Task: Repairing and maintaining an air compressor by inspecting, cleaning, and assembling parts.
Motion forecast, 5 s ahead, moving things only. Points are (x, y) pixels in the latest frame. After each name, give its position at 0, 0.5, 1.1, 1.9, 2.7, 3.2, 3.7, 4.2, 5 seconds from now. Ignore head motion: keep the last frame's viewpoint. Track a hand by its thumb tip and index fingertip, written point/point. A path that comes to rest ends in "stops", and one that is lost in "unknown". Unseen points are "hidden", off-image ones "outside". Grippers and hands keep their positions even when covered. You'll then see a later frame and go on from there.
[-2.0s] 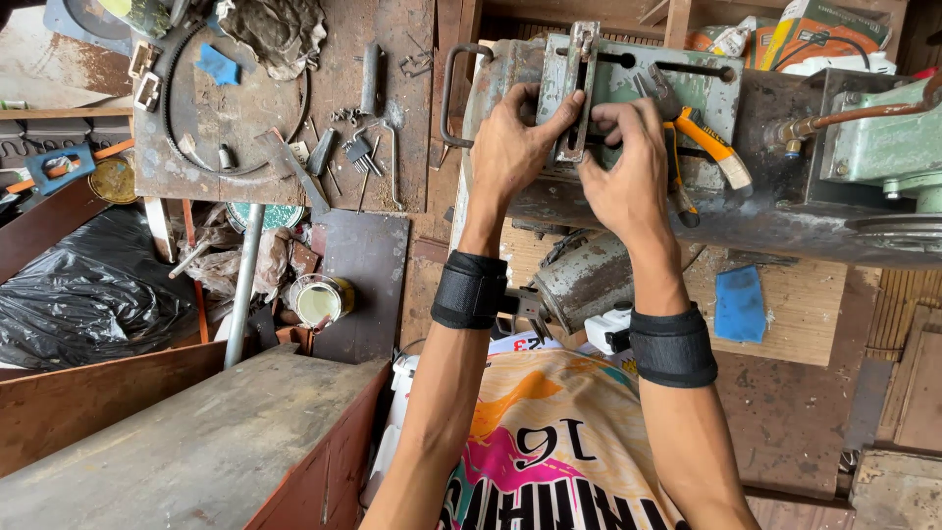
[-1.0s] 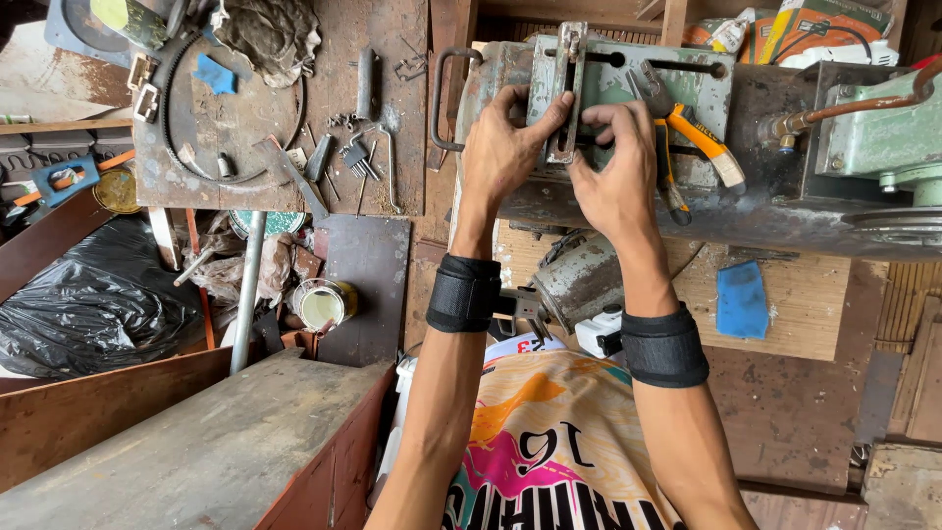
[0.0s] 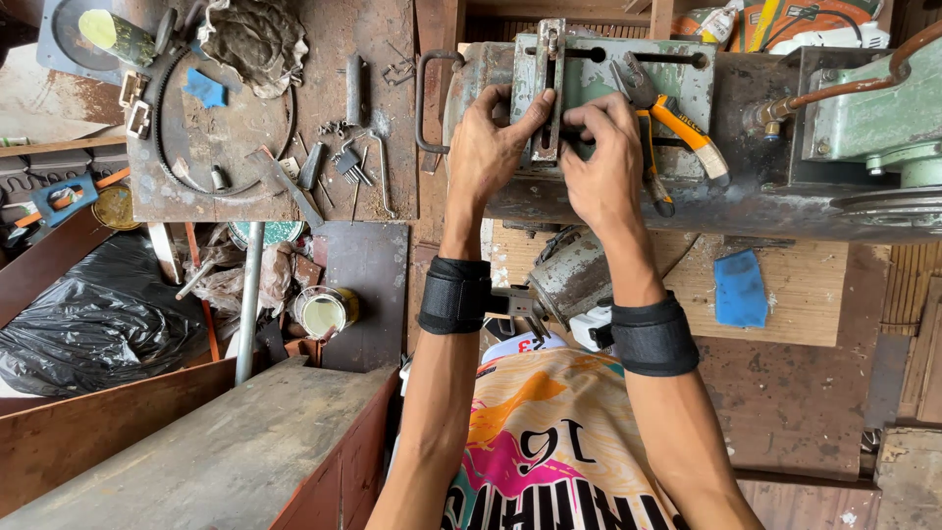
orange-handled pliers: (658, 124) (658, 124) (658, 124) (658, 124) (671, 121) (675, 126) (663, 110) (637, 122) (598, 115)
slotted metal bracket: (548, 88) (547, 90) (548, 89) (547, 87) (558, 94) (557, 94) (571, 96) (570, 112) (545, 108)
left hand: (552, 96)/(513, 97) (551, 97)/(513, 96) (550, 99)/(513, 98) (520, 91)/(515, 89) (578, 147)/(527, 76) (574, 123)/(527, 89) (575, 125)/(543, 62) (558, 48)/(521, 24) (556, 26)/(541, 48)
right hand: (556, 142)/(567, 120) (564, 146)/(567, 126) (572, 146)/(564, 119) (553, 152)/(562, 118) (636, 165)/(675, 153) (644, 162)/(678, 148) (634, 165)/(658, 127) (625, 191)/(628, 108) (593, 201)/(603, 101)

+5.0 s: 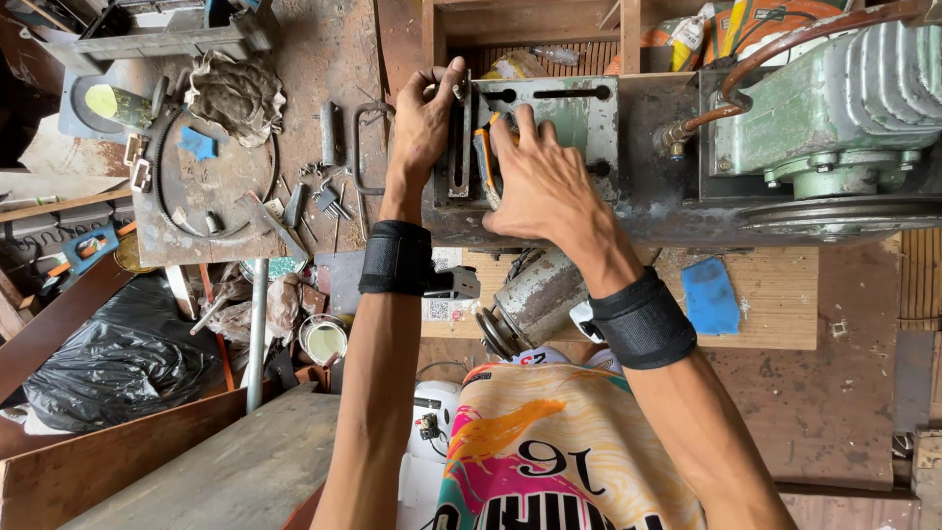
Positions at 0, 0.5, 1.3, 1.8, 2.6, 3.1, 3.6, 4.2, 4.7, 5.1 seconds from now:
orange-handled pliers: (490, 140) (494, 141) (498, 130) (499, 128) (508, 113) (492, 130) (505, 121) (507, 103) (504, 91) (512, 94)
left hand: (457, 64)/(456, 82) (457, 63)/(456, 82) (453, 65)/(463, 80) (475, 145)/(461, 57) (467, 148)/(463, 65) (467, 148)/(459, 60) (468, 151)/(460, 62) (467, 139)/(458, 52) (465, 133)/(436, 50) (466, 133)/(433, 54)
right hand: (508, 217)/(506, 126) (500, 214)/(501, 131) (533, 199)/(516, 115) (536, 194)/(507, 107) (567, 177)/(519, 109) (515, 196)/(507, 121) (541, 167)/(541, 97) (538, 157)/(528, 79) (537, 146)/(525, 59) (546, 145)/(532, 62)

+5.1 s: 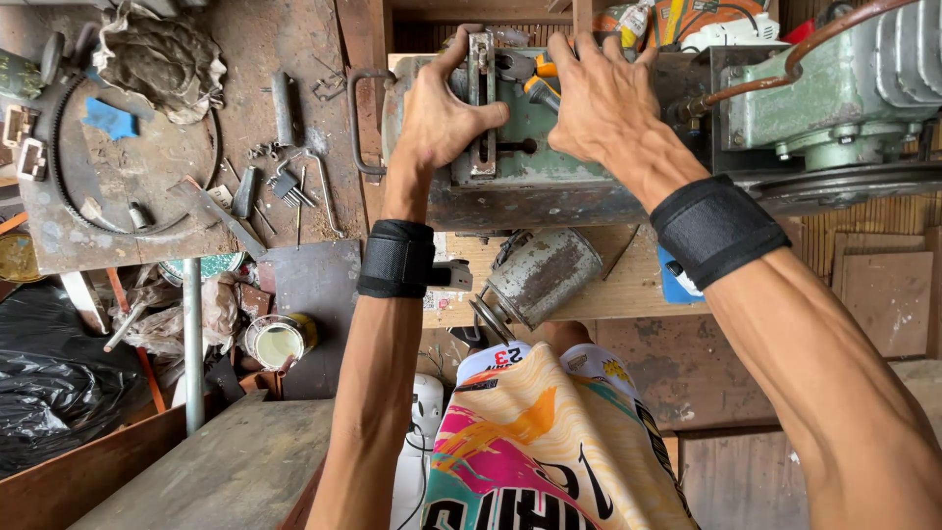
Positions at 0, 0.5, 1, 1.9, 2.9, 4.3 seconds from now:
orange-handled pliers: (540, 77) (546, 68) (548, 59) (537, 99) (548, 137) (585, 121)
slotted metal bracket: (483, 105) (484, 108) (483, 109) (489, 108) (500, 94) (504, 103)
left hand: (500, 118)/(455, 30) (497, 123)/(454, 36) (498, 121)/(457, 36) (503, 120)/(465, 33) (513, 113)/(489, 20) (518, 118)/(496, 32)
right hand: (573, 130)/(561, 44) (591, 105)/(562, 34) (594, 99)/(563, 24) (541, 155)/(566, 81) (536, 195)/(543, 127) (588, 190)/(591, 126)

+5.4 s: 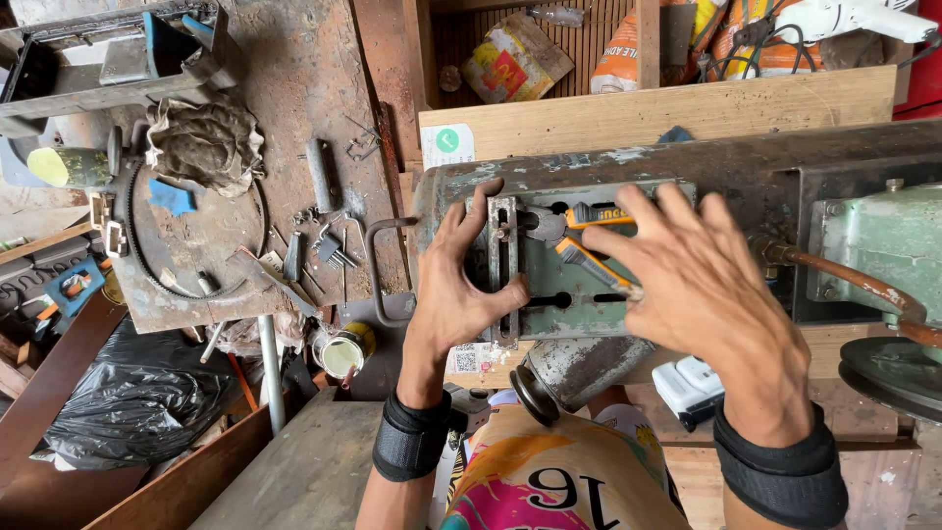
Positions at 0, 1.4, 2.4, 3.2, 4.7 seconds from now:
orange-handled pliers: (589, 236) (665, 253) stops
slotted metal bracket: (503, 269) (510, 248) stops
left hand: (521, 287)/(495, 180) (518, 254)/(477, 166) (528, 273)/(473, 164) (527, 273)/(480, 167) (517, 274)/(472, 174)
right hand: (658, 303)/(595, 234) (531, 207)/(529, 178) (517, 198)/(523, 185) (528, 197)/(515, 179) (519, 199)/(519, 179)

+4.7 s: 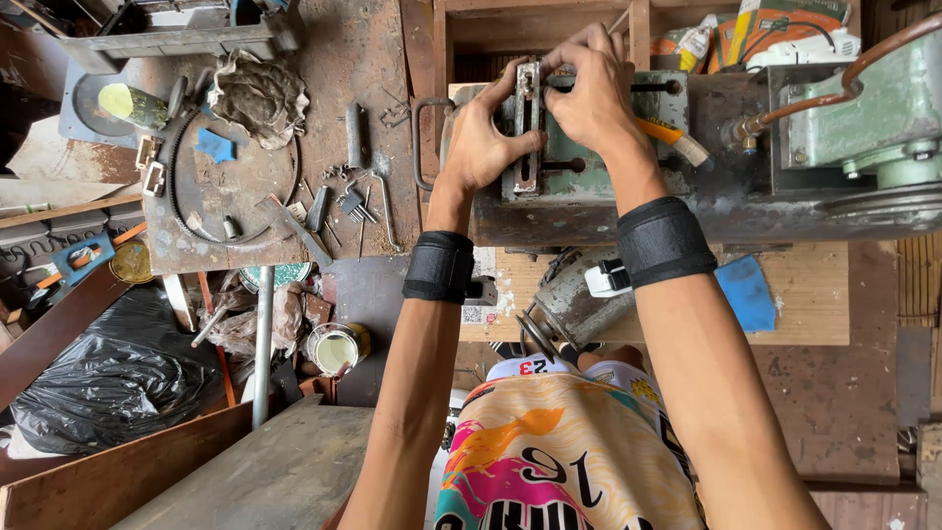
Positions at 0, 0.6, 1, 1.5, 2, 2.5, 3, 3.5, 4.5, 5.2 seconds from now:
orange-handled pliers: (656, 131) (656, 131) (656, 131) (592, 108) (646, 126) (655, 126) (692, 137) (697, 134) (711, 134) hidden
slotted metal bracket: (527, 127) (527, 125) (526, 126) (528, 128) (529, 120) (541, 118) (580, 113) (587, 112) (564, 135) (566, 133)
left hand: (538, 144)/(509, 63) (538, 141)/(510, 60) (538, 144)/(511, 62) (547, 129)/(515, 66) (549, 110)/(515, 75) (558, 126)/(521, 97) (595, 117)/(571, 109) (600, 120)/(576, 109) (572, 101)/(572, 57) (578, 89)/(581, 46)
right hand: (543, 95)/(545, 77) (549, 92)/(544, 75) (552, 90)/(541, 73) (574, 114)/(573, 89) (631, 136)/(639, 98) (642, 138)/(653, 96) (645, 145)/(651, 98) (646, 144)/(659, 95) (650, 146)/(670, 91) (645, 143)/(664, 88)

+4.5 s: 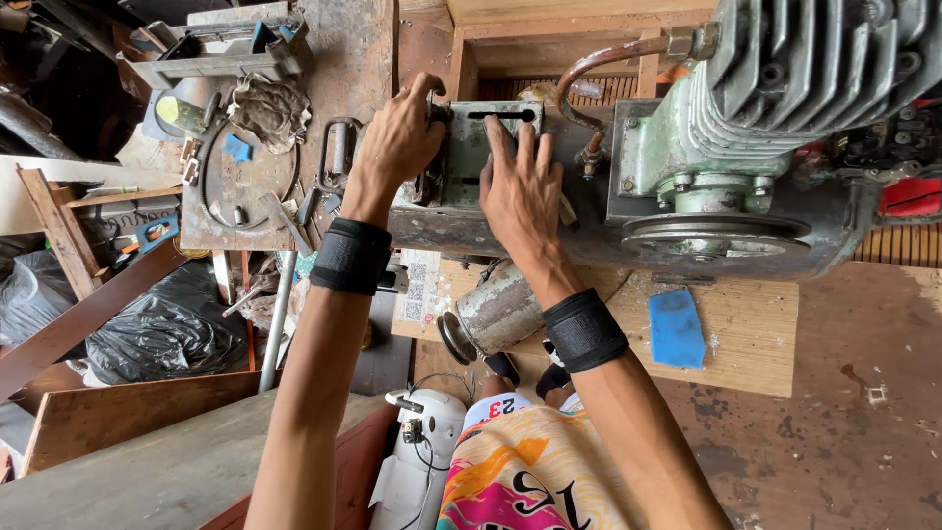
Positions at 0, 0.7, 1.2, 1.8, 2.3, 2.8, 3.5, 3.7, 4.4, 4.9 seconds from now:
orange-handled pliers: (521, 156) hidden hidden hidden hidden hidden (510, 178) (545, 177) (613, 209) (574, 194)
slotted metal bracket: (430, 155) (431, 153) (433, 150) (420, 152) (429, 140) (371, 169) (289, 278) (301, 238) (327, 148) (302, 125)
left hand: (433, 126)/(431, 91) (439, 117)/(437, 82) (441, 118)/(441, 78) (427, 120)/(440, 77) (434, 105)/(444, 70) (382, 132)/(378, 99) (290, 258)/(266, 239) (307, 230)/(292, 212) (334, 146)/(320, 124) (317, 126)/(304, 107)
right hand: (493, 166)/(493, 119) (490, 164)/(492, 116) (493, 165)/(490, 113) (490, 165)/(490, 114) (486, 165)/(491, 114) (485, 172)/(486, 128) (492, 179)/(494, 144) (510, 179)/(516, 144) (564, 194)/(573, 169) (536, 177)/(538, 146)

